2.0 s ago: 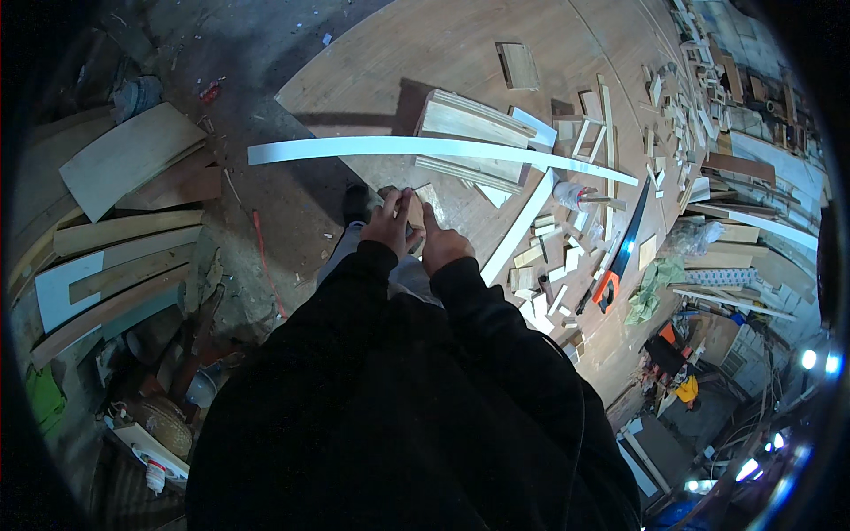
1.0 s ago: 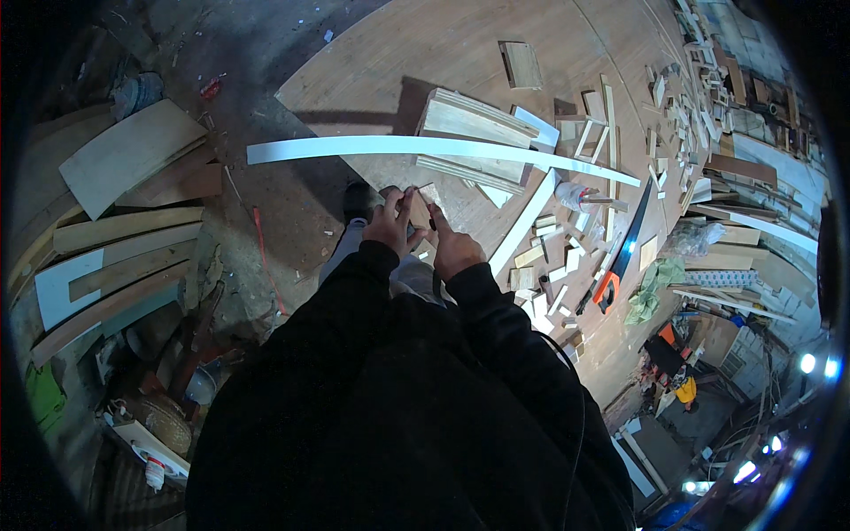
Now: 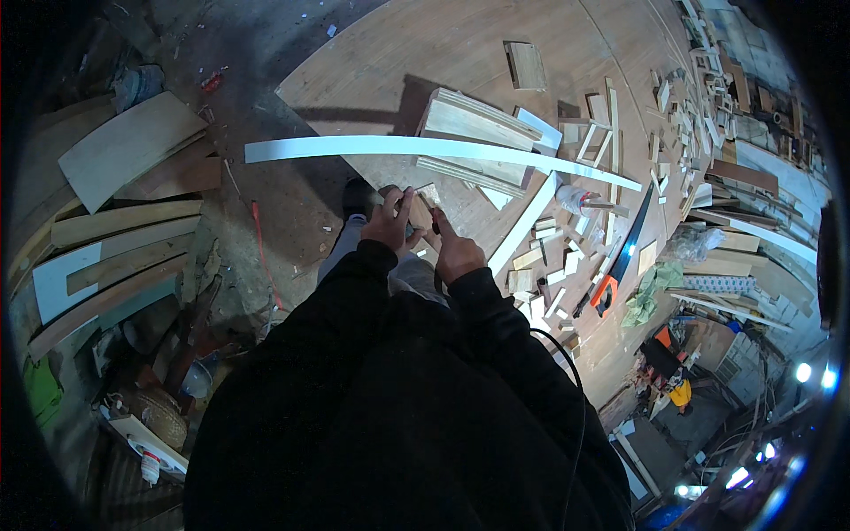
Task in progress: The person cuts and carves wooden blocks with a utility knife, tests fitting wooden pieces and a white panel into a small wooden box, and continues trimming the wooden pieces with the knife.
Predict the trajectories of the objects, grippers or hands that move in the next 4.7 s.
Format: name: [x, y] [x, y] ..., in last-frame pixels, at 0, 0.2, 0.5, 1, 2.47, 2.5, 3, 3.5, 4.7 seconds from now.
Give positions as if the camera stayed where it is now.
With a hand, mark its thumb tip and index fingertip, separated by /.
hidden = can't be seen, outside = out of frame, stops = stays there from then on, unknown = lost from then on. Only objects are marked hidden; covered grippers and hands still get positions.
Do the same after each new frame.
red utility knife: [434, 222] [431, 214] [438, 239] [443, 233] [444, 253] [447, 252] [481, 247] [471, 228] hidden
small plywood piece with one white face: [421, 208] [421, 209] [423, 207] [422, 209] [424, 205] [425, 205] [422, 206] [477, 263] [650, 375]
left hand: [420, 232]/[412, 187] [420, 234]/[414, 190] [423, 231]/[413, 190] [423, 232]/[410, 189] [426, 230]/[411, 187] [427, 227]/[411, 184] [415, 225]/[404, 195] [464, 265]/[460, 248] [663, 384]/[639, 369]
right hand: [441, 250]/[443, 208] [438, 242]/[433, 207] [444, 266]/[441, 230] [452, 256]/[449, 217] [451, 274]/[449, 237] [455, 276]/[452, 239] [485, 274]/[495, 240] [480, 253]/[485, 227] [660, 380]/[634, 372]

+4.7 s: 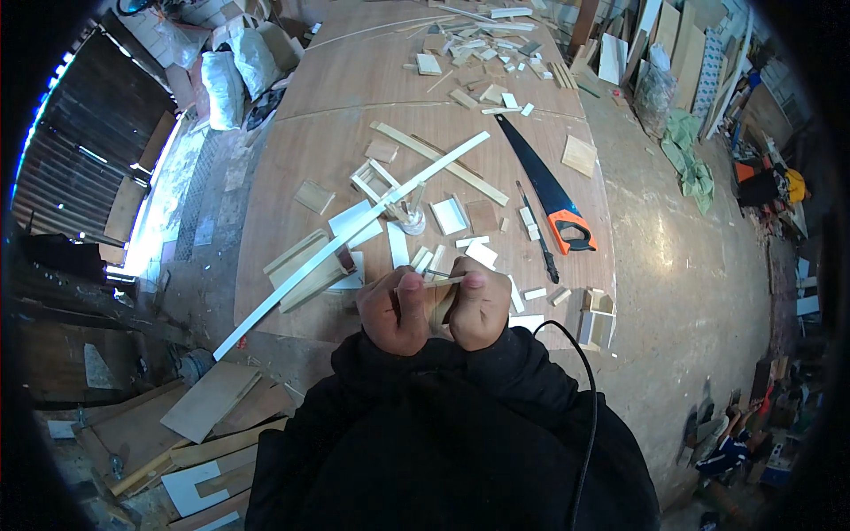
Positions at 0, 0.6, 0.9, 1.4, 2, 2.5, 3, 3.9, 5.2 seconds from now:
small plywood piece with one white face: [440, 281] [393, 299] [398, 308] [390, 273] [356, 317] [353, 330] [363, 322] [499, 340] [595, 307]
small plywood piece with one white face: hidden hidden hidden [422, 253] [412, 277] [402, 284] [400, 332] [553, 377] [626, 363]
left hand: [417, 278]/[419, 291] [361, 265]/[384, 296] [374, 277]/[389, 294] [417, 269]/[401, 264] [345, 303]/[353, 303] [351, 321]/[354, 322] [362, 310]/[370, 312] [487, 342]/[492, 339] [580, 303]/[580, 301]
right hand: [464, 268]/[457, 293] [430, 252]/[419, 284] [431, 272]/[434, 289] [424, 248]/[429, 262] [443, 238]/[401, 243] [405, 290]/[405, 254] [400, 332]/[413, 316] [558, 380]/[561, 372] [630, 362]/[630, 361]

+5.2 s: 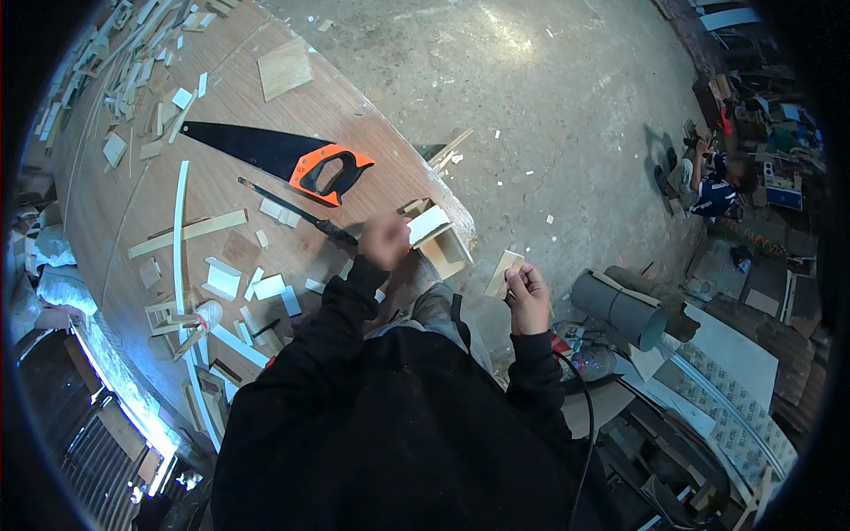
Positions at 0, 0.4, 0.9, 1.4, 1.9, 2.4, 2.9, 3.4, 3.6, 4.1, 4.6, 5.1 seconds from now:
small plywood piece with one white face: [425, 224] [426, 227] [394, 218] [424, 220] [433, 227] [428, 227] [428, 227] [427, 227] [427, 228] [428, 224] [391, 255] [315, 392]
small plywood piece with one white face: [505, 275] [495, 259] [498, 247] [499, 255] [500, 259] [501, 254] [478, 217] [473, 215] [473, 215] [473, 212] [458, 245] [399, 335]
left hand: [406, 229]/[408, 221] [407, 232]/[409, 225] [387, 217]/[384, 205] [419, 218]/[417, 211] [426, 218]/[423, 212] [389, 221]/[391, 218] [403, 251]/[401, 247] [406, 252]/[406, 250] [408, 254]/[406, 253] [410, 253]/[404, 248] [378, 265]/[378, 246] [306, 386]/[300, 364]
right hand: [510, 271]/[510, 267] [500, 254]/[500, 249] [503, 244]/[503, 239] [504, 252]/[504, 246] [506, 255]/[506, 250] [505, 246]/[503, 239] [456, 224]/[461, 210] [451, 225]/[454, 210] [451, 226]/[453, 210] [454, 223]/[456, 206] [433, 264]/[426, 244] [389, 331]/[362, 324]

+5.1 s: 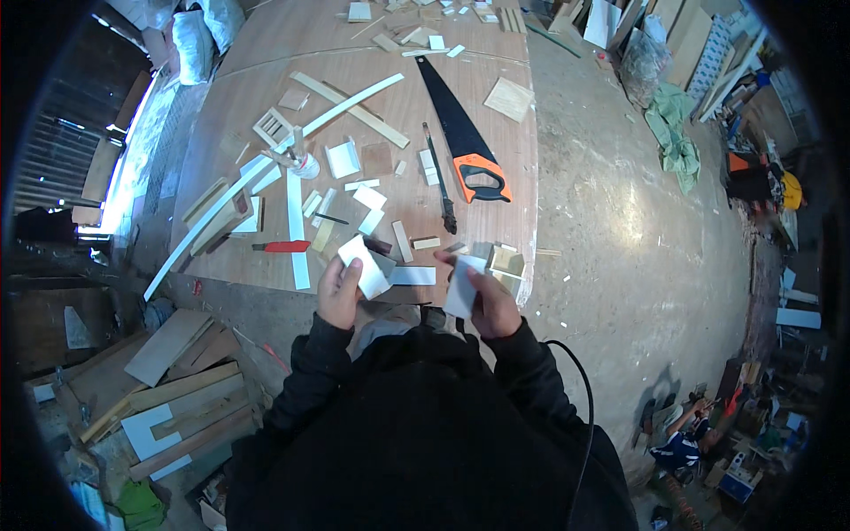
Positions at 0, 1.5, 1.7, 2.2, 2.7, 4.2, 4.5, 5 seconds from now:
small plywood piece with one white face: [364, 267] [381, 290] [389, 286] [383, 282] [381, 284] [390, 285] stops
small plywood piece with one white face: [465, 285] [501, 271] [501, 270] [505, 265] [526, 260] [501, 275] stops
left hand: [351, 263]/[359, 249] [367, 288]/[371, 291] [375, 283]/[376, 285] [370, 280]/[371, 280] [368, 283]/[370, 283] [377, 283]/[379, 286] stops
right hand: [469, 272]/[443, 260] [518, 270]/[515, 264] [519, 269]/[516, 264] [516, 265]/[519, 251] [528, 266]/[532, 263] [519, 283]/[520, 279] [521, 281]/[527, 264] [515, 279]/[514, 260]

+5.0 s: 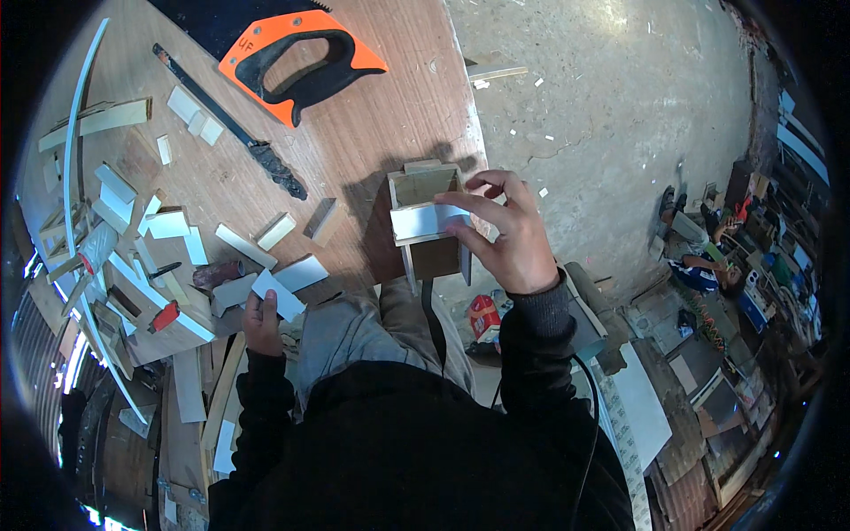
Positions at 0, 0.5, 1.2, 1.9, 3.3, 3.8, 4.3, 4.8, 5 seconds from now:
red utility knife: [163, 317] [163, 317] [163, 317] [163, 317] [163, 317] [163, 317] [163, 317] [167, 301] [164, 297]
small plywood piece with one white face: [279, 296] [278, 296] [281, 296] [275, 296] [338, 469] [221, 476] [179, 453] [160, 464] [155, 469]
small plywood piece with one white face: [429, 219] [434, 219] [430, 220] [428, 221] [348, 445] [224, 457] [188, 455] [161, 451] [155, 455]
left hand: [267, 292]/[272, 281] [267, 293]/[273, 283] [269, 292]/[274, 283] [267, 294]/[260, 281] [346, 464]/[354, 445] [217, 479]/[218, 469] [181, 458]/[182, 448] [161, 467]/[166, 465] [156, 469]/[161, 474]
right hand: [463, 227]/[449, 196] [465, 223]/[451, 198] [452, 230]/[443, 201] [475, 222]/[478, 185] [353, 468]/[343, 486] [241, 495]/[219, 491] [197, 470]/[187, 462] [175, 307]/[160, 295] [174, 300]/[159, 291]

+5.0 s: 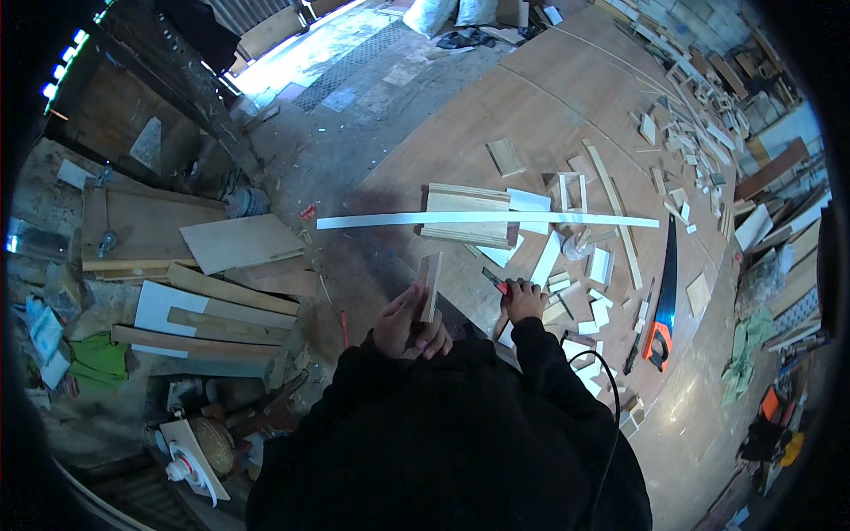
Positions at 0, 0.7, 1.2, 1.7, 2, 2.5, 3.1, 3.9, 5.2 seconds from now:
red utility knife: [498, 283] [500, 303] [498, 300] [554, 230] [492, 298] [493, 285] [605, 187] [494, 278] [564, 160]
small plywood piece with one white face: [426, 287] [454, 273] [460, 270] [464, 276] [440, 263] [441, 262] [478, 292] [425, 272] [480, 320]
small plywood piece with one white face: [434, 288] [461, 273] [468, 272] [475, 279] [455, 264] [456, 262] [448, 267] [438, 272] hidden
left hand: [407, 283]/[435, 302] [427, 265]/[465, 287] [434, 262]/[468, 295] [436, 267]/[478, 288] [411, 260]/[450, 285] [416, 262]/[452, 287] [463, 288]/[493, 295] [399, 263]/[433, 269] [400, 257]/[432, 262]
right hand: [507, 297]/[512, 282] [506, 318]/[500, 281] [501, 318]/[496, 281] [557, 239]/[558, 204] [496, 319]/[489, 277] [497, 304]/[491, 265] [598, 201]/[594, 184] [495, 295]/[485, 256] [566, 184]/[565, 165]

